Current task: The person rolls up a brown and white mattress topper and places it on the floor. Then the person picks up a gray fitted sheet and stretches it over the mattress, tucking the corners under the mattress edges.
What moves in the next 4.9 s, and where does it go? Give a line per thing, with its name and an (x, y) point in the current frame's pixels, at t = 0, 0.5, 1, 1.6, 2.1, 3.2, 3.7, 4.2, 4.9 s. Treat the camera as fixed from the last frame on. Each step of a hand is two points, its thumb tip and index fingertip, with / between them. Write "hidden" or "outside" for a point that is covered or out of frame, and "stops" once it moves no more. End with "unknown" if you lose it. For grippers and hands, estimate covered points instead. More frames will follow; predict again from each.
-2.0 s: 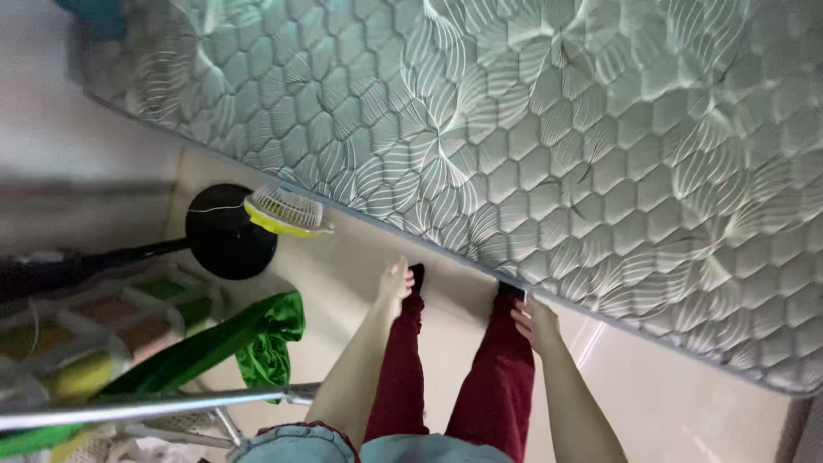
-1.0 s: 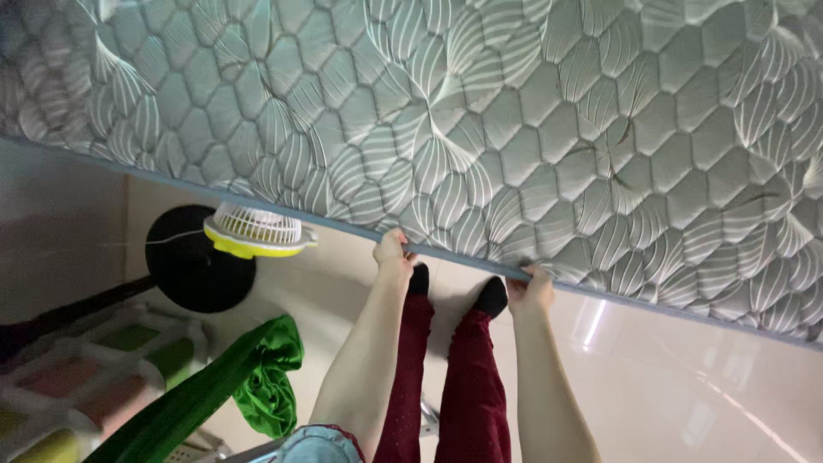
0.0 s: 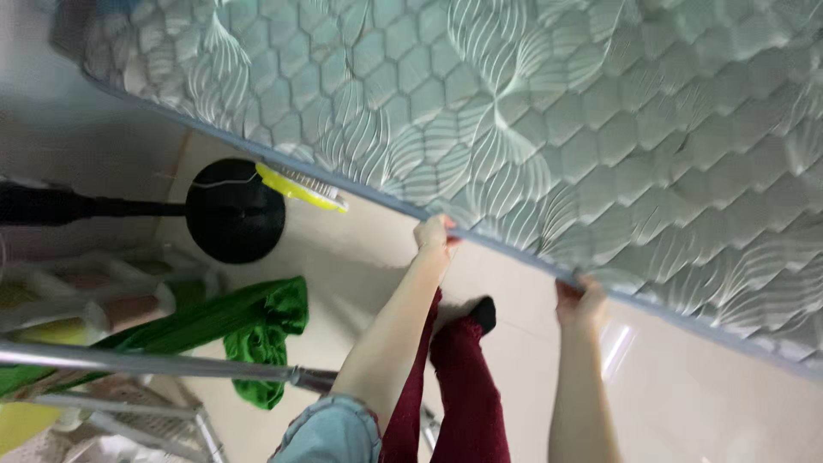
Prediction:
gray quilted leaf-pattern mattress: (502, 109) outside outside outside outside outside outside outside outside
left hand: (449, 221)/(446, 221) (445, 232)/(445, 233) (461, 228)/(438, 237) (643, 234)/(623, 229) outside outside outside outside outside
right hand: (579, 277)/(583, 269) (574, 278)/(571, 276) (581, 291)/(570, 293) outside outside outside outside outside outside

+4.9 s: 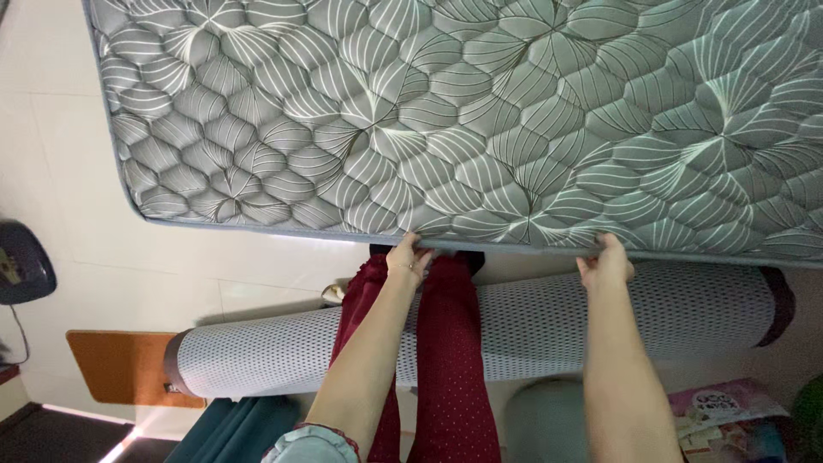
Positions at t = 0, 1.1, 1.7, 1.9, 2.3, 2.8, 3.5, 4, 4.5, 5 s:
gray quilted leaf-pattern mattress: (476, 96) outside hidden hidden hidden hidden hidden hidden hidden hidden
left hand: (415, 234)/(415, 233) (409, 233)/(411, 235) (446, 222)/(459, 213) (435, 221)/(447, 211) (583, 378)/(572, 350) outside outside outside outside outside
right hand: (602, 237)/(603, 245) (586, 244)/(587, 245) (693, 241)/(674, 235) (717, 313)/(734, 278) outside outside outside outside outside outside

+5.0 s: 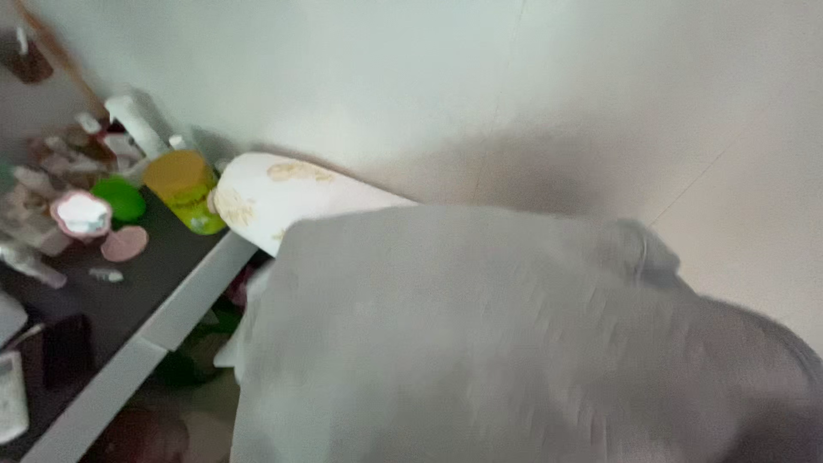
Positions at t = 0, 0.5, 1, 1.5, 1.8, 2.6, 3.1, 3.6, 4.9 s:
gray fitted sheet: (495, 341) (484, 370) outside outside outside outside outside outside outside
left hand: (472, 291)/(441, 271) (489, 365)/(417, 304) outside unknown
right hand: (472, 336)/(501, 330) (547, 295)/(580, 278) (515, 301)/(542, 268) outside outside outside outside outside outside

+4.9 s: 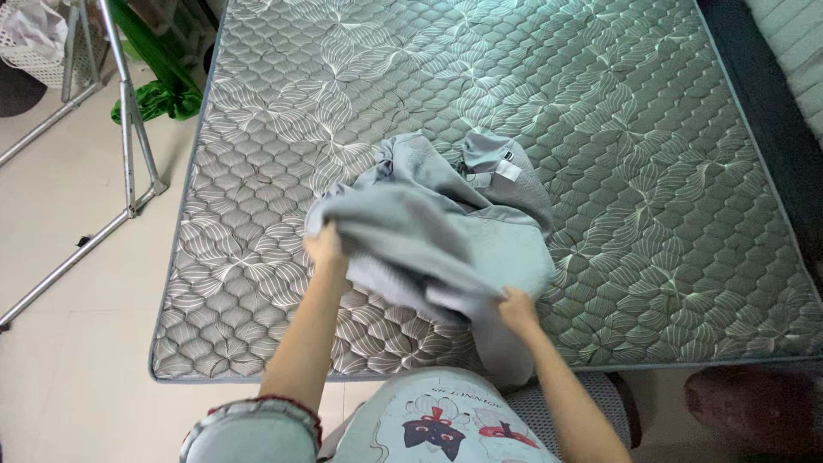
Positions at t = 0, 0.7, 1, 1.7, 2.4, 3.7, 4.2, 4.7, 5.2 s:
gray fitted sheet: (437, 238) (439, 225) (446, 212) (437, 216) (400, 241) (357, 287) (398, 225) (407, 252) (402, 235)
left hand: (332, 212)/(325, 209) (399, 140)/(407, 137) (413, 223)/(371, 177) (355, 188)/(362, 179) (359, 270)/(329, 260) (201, 349)/(198, 334) (249, 238)/(264, 244) (293, 244)/(326, 232) (335, 188)/(345, 184)
right hand: (502, 297)/(501, 284) (444, 246)/(426, 250) (476, 232)/(457, 233) (486, 259)/(503, 231) (457, 245)/(454, 249) (393, 289)/(384, 275) (604, 63)/(573, 49) (511, 207)/(489, 211) (513, 177)/(488, 171)

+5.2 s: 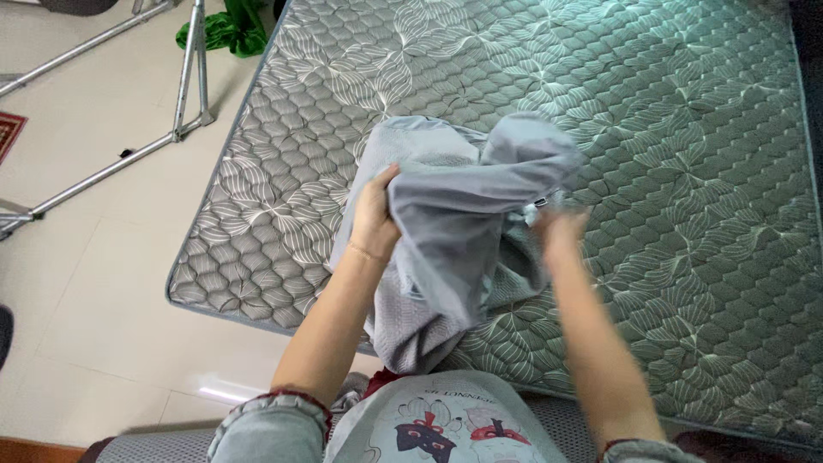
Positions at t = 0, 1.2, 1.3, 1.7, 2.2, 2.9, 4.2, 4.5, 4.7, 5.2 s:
gray fitted sheet: (444, 225) (446, 228) (451, 230) (465, 232) (466, 228) (451, 217) (516, 172) (561, 151) (483, 180) (435, 215)
left hand: (397, 164)/(407, 162) (424, 290)/(419, 274) (419, 279)/(420, 267) (459, 291)/(452, 297) (485, 241)/(479, 238) (430, 245)/(414, 242) (297, 26)/(308, 13) (418, 40)/(385, 0) (498, 150)/(455, 87) (499, 282)/(467, 252)
right hand: (573, 194)/(546, 181) (496, 215)/(487, 197) (528, 205)/(512, 181) (472, 283)/(494, 275) (461, 317)/(462, 293) (523, 210)/(510, 205) (811, 168)/(766, 138) outside (694, 165)/(663, 151) (572, 220)/(563, 210)

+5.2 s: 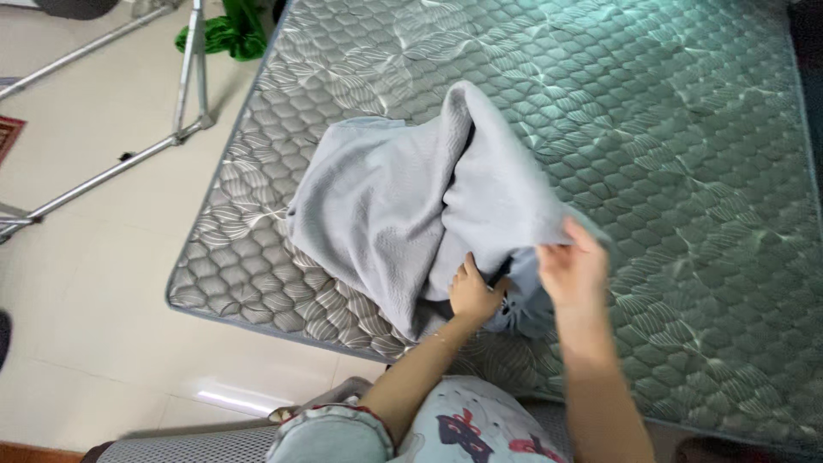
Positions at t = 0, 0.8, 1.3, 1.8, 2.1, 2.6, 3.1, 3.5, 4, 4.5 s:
gray fitted sheet: (437, 219) (435, 234) (432, 236) (425, 236) (427, 228) (413, 234) (418, 234) (424, 241) (444, 250) (436, 236)
left hand: (501, 285)/(468, 255) (455, 277)/(448, 267) (501, 252)/(490, 231) (434, 308)/(439, 320) (388, 281)/(420, 274) (434, 263)/(441, 269) (461, 286)/(471, 293) (416, 303)/(427, 313) (443, 280)/(451, 280) (446, 178)/(446, 163)
right hand: (576, 224)/(566, 213) (488, 297)/(489, 283) (455, 304)/(468, 302) (551, 214)/(538, 214) (560, 204)/(543, 200) (497, 273)/(537, 217) (488, 279)/(488, 264) (562, 267)/(564, 251) (645, 301)/(649, 294) (558, 292)/(576, 264)

